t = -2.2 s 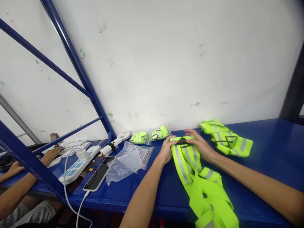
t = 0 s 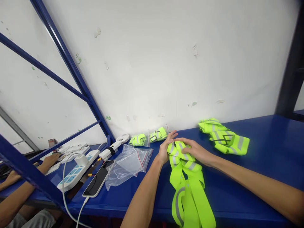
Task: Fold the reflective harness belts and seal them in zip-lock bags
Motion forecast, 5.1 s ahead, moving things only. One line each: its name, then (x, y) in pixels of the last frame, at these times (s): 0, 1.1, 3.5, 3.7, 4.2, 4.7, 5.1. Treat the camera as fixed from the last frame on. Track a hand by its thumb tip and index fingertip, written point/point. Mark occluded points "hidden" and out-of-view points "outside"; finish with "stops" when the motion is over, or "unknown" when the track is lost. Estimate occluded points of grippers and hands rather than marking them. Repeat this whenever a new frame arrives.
neon yellow reflective harness belt: (186, 177) (188, 172) (175, 151) (177, 148) (177, 145) (176, 141) (177, 140)
left hand: (173, 140)/(176, 131) (175, 139)/(182, 140) unknown
right hand: (184, 151)/(173, 140) (185, 145)/(177, 135) (187, 148)/(177, 136) (189, 133)/(191, 122) (186, 143)/(180, 132) (182, 145)/(178, 132) (186, 145)/(178, 134)

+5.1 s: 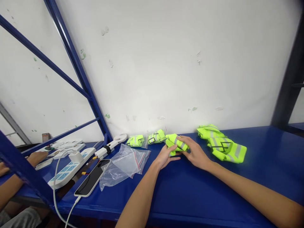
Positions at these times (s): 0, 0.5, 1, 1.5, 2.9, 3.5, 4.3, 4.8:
neon yellow reflective harness belt: (175, 144) (175, 143) (179, 144) (187, 147) (183, 153) (182, 152) (184, 147) (185, 150)
clear zip-lock bag: (119, 168) (119, 168) (119, 168) (119, 168) (119, 168) (123, 164) (154, 142) (156, 151)
left hand: (176, 146)/(177, 143) (177, 148)/(179, 142) (177, 145)/(184, 144) (182, 150)/(184, 152) (180, 146)/(178, 147) (144, 166)/(145, 152) (178, 155)/(176, 136) (182, 158)/(185, 142)
right hand: (184, 150)/(177, 139) (186, 152)/(173, 144) (179, 150)/(176, 144) (191, 134)/(188, 140) (182, 144)/(182, 149) (183, 141)/(184, 147) (187, 136)/(185, 138) (185, 138)/(182, 140)

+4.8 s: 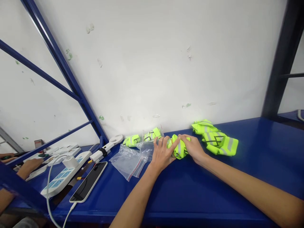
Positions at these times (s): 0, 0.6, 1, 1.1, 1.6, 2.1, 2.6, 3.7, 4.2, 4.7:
neon yellow reflective harness belt: (179, 146) (174, 146) (172, 145) (173, 144) (174, 145) (174, 147) (173, 152) (176, 147) (174, 149) (172, 152)
clear zip-lock bag: (150, 150) (144, 144) (143, 142) (143, 143) (146, 144) (147, 149) (147, 147) (149, 144) (151, 147) (154, 150)
left hand: (177, 155)/(179, 139) (170, 153)/(170, 138) (168, 150)/(163, 134) (168, 149)/(161, 133) (170, 149)/(165, 137) (176, 153)/(167, 139) (178, 163)/(168, 143) (174, 158)/(168, 136) (177, 159)/(171, 140) (176, 159)/(172, 144)
right hand: (178, 135)/(176, 137) (173, 155)/(168, 137) (172, 150)/(169, 140) (173, 149)/(170, 139) (172, 149)/(172, 140) (175, 149)/(172, 142) (175, 159)/(169, 151) (174, 145)/(177, 142) (175, 151)/(170, 143) (175, 155)/(168, 146)

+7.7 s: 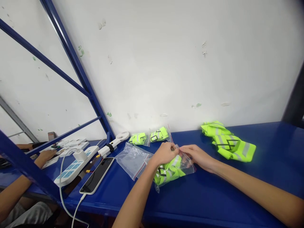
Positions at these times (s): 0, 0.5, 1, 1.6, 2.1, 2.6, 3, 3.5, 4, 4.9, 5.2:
left hand: (178, 149)/(176, 155) (181, 154)/(178, 155) (178, 149)/(177, 155) (173, 143)/(174, 148) (172, 143)/(174, 148) (173, 143)/(174, 148) (173, 143)/(174, 148) (177, 149)/(177, 149) (177, 147)/(176, 150) (168, 141)/(168, 146) (169, 142)/(169, 146)
right hand: (179, 148)/(179, 155) (183, 150)/(184, 151) (178, 148)/(180, 155) (178, 150)/(178, 155) (179, 155)/(182, 161) (179, 154)/(182, 162) (179, 155)/(181, 160) (177, 152)/(179, 155) (177, 151)/(180, 155) (186, 152)/(187, 157) (187, 157)/(187, 161)

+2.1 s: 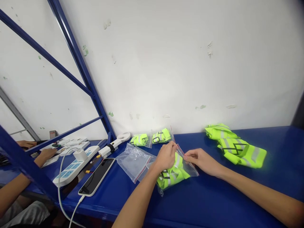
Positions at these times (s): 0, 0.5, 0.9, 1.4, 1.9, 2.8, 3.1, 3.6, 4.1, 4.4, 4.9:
left hand: (176, 145)/(177, 150) (176, 145)/(177, 150) (177, 145)/(177, 150) (181, 151)/(181, 151) (181, 149)/(180, 152) (171, 143)/(171, 147) (172, 143)/(172, 148) (173, 143)/(172, 147) (173, 144)/(173, 148) stops
right hand: (183, 158)/(186, 164) (184, 157)/(187, 165) (183, 157)/(185, 163) (181, 155)/(183, 158) (181, 153)/(183, 158) (191, 155)/(191, 159) (192, 160)/(192, 164) (190, 161)/(190, 159) (192, 164)/(186, 161) (189, 161)/(186, 162) (185, 156)/(190, 163)

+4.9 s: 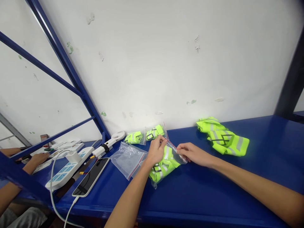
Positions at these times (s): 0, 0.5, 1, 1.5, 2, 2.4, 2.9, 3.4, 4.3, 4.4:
neon yellow reflective harness belt: (164, 165) (166, 167) (167, 168) (171, 145) (176, 136) (175, 130) (178, 129) stops
clear zip-lock bag: (167, 162) (168, 164) (168, 164) (172, 143) (177, 135) (177, 129) (179, 129) stops
neon yellow reflective harness belt: (229, 142) (229, 142) (229, 142) (229, 142) (229, 142) (229, 142) (227, 145) (196, 165) (195, 174) (194, 178)
left hand: (167, 140)/(166, 144) (169, 140)/(169, 144) (170, 140)/(170, 144) (163, 146)/(165, 142) (170, 145)/(172, 140) (178, 155)/(179, 145) (177, 155)/(179, 149) (182, 154)/(184, 148) (178, 149)/(179, 143) (176, 148)/(179, 144)
right hand: (176, 151)/(181, 157) (175, 146)/(181, 154) (174, 148)/(185, 158) (183, 134)/(189, 144) (189, 125)/(192, 135) (180, 130)/(183, 123) (198, 124)/(205, 127) (197, 162)/(183, 151) (188, 148)/(180, 133) (188, 151)/(180, 136)

